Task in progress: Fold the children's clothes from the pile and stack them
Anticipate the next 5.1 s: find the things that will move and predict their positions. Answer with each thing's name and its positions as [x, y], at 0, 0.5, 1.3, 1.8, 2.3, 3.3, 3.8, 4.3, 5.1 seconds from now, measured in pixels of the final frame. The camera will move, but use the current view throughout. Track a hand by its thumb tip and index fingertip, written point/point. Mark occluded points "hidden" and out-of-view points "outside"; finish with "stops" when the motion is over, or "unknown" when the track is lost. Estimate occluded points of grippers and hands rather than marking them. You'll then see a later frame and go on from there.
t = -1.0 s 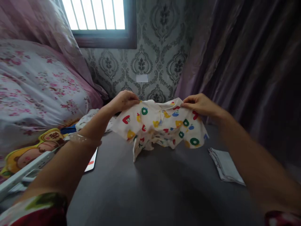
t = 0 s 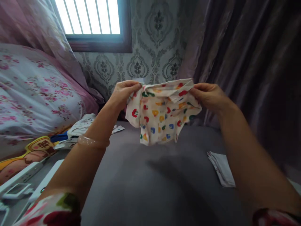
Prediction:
white child's shirt with colorful letters: [162, 113] [168, 125] [158, 121] [156, 172] [155, 172] [153, 166] [153, 168] [154, 166] [154, 164]
left hand: [144, 90]/[143, 91] [147, 93]/[147, 95] [101, 85]/[108, 76] [138, 119]/[139, 121] [139, 137]/[141, 136] [148, 132]/[146, 133] [152, 139]/[149, 134] [160, 148]/[161, 145] [188, 187]/[188, 190]
right hand: [187, 92]/[186, 92] [185, 93]/[187, 96] [214, 87]/[207, 83] [174, 120]/[174, 122] [166, 137]/[165, 137] [162, 133]/[163, 133] [154, 140]/[157, 135] [185, 142]/[186, 144] [185, 145]/[183, 139]

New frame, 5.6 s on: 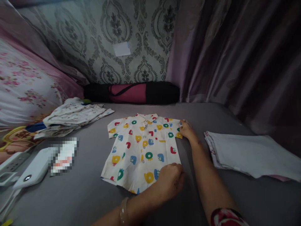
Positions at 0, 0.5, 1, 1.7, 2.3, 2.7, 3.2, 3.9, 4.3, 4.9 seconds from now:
left hand: [183, 176]/[182, 178] [168, 183]/[171, 179] [99, 167]/[98, 172] [100, 162]/[99, 167] [101, 162]/[100, 168] [114, 128]/[112, 130] [110, 123]/[112, 120] [131, 124]/[134, 122] [133, 124]/[133, 120] [133, 124]/[130, 119]
right hand: [182, 127]/[180, 122] [160, 129]/[164, 123] [176, 149]/[182, 157] [178, 168]/[182, 171] [179, 170]/[178, 171] [130, 143]/[127, 141] [110, 146]/[116, 134] [137, 124]/[139, 119] [137, 115]/[136, 114] [138, 115]/[136, 113]

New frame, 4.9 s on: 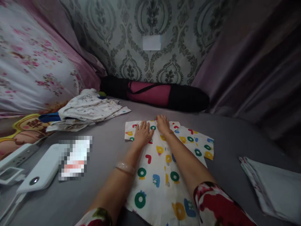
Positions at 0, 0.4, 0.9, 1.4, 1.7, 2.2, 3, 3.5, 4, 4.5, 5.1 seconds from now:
left hand: [153, 130]/[149, 123] [151, 129]/[149, 123] [151, 129]/[148, 124] [151, 129]/[149, 127] [145, 137]/[143, 129] [116, 181]/[114, 181] [121, 183]/[116, 171] [148, 185]/[146, 164] [134, 193]/[137, 169] [148, 154]/[146, 141] [148, 154]/[146, 141]
right hand: [159, 120]/[156, 117] [152, 127]/[155, 120] [164, 124]/[170, 120] [169, 134]/[170, 127] [163, 157]/[164, 144] [146, 195]/[146, 171] [134, 212]/[136, 183] [184, 180]/[183, 162] [197, 203]/[193, 178] [191, 152]/[195, 143] [186, 127]/[184, 128]

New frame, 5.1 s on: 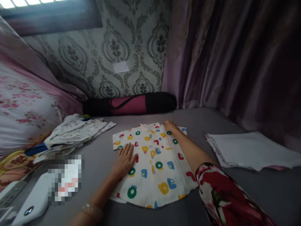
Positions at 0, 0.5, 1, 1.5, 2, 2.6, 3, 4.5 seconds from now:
left hand: [136, 156]/[133, 146] [137, 156]/[133, 146] [136, 156]/[133, 146] [133, 175]/[133, 160] [141, 160]/[141, 156] [192, 137]/[186, 134] [186, 134]/[186, 132] [152, 133]/[150, 129]
right hand: [164, 125]/[163, 126] [163, 126]/[163, 126] [159, 130]/[162, 125] [166, 163]/[164, 150] [182, 160]/[180, 158] [190, 171]/[193, 175] [191, 173]/[192, 175] [173, 181]/[168, 167]

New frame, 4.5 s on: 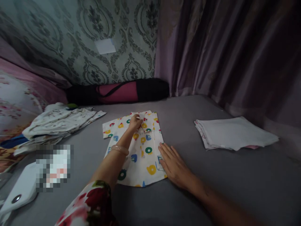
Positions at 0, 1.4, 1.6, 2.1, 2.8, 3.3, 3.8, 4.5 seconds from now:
left hand: [144, 121]/[141, 116] [165, 175]/[169, 163] [163, 176]/[169, 166] [151, 160]/[156, 157] [127, 140]/[129, 140] [123, 140]/[125, 140] [121, 139]/[123, 139] [118, 139]/[120, 139]
right hand: [161, 162]/[157, 151] [144, 118]/[149, 113] [144, 119]/[150, 112] [142, 117]/[145, 112] [136, 124]/[138, 118] [132, 120]/[133, 116] [141, 116]/[143, 112] [149, 129]/[151, 121]

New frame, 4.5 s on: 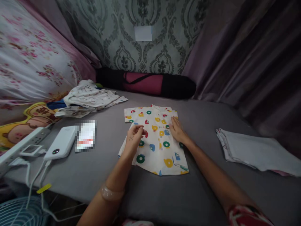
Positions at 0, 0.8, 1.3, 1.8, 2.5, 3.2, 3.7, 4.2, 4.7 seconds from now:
white child's shirt with colorful letters: [154, 138] [155, 140] [153, 137] [154, 138] [163, 141] [163, 142] [162, 141] stops
left hand: [144, 127]/[144, 128] [125, 145]/[124, 146] [125, 147]/[124, 151] [126, 149]/[128, 152] [144, 156]/[149, 153] [144, 159]/[150, 155] [146, 161]/[153, 152] [151, 165]/[156, 159] [146, 159]/[152, 154]
right hand: [170, 125]/[171, 119] [162, 140]/[160, 137] [123, 119]/[125, 118] [126, 116]/[126, 115] [159, 117]/[158, 113] [165, 118]/[167, 112] [145, 115]/[147, 110] [143, 114]/[146, 109] [148, 111]/[151, 106]

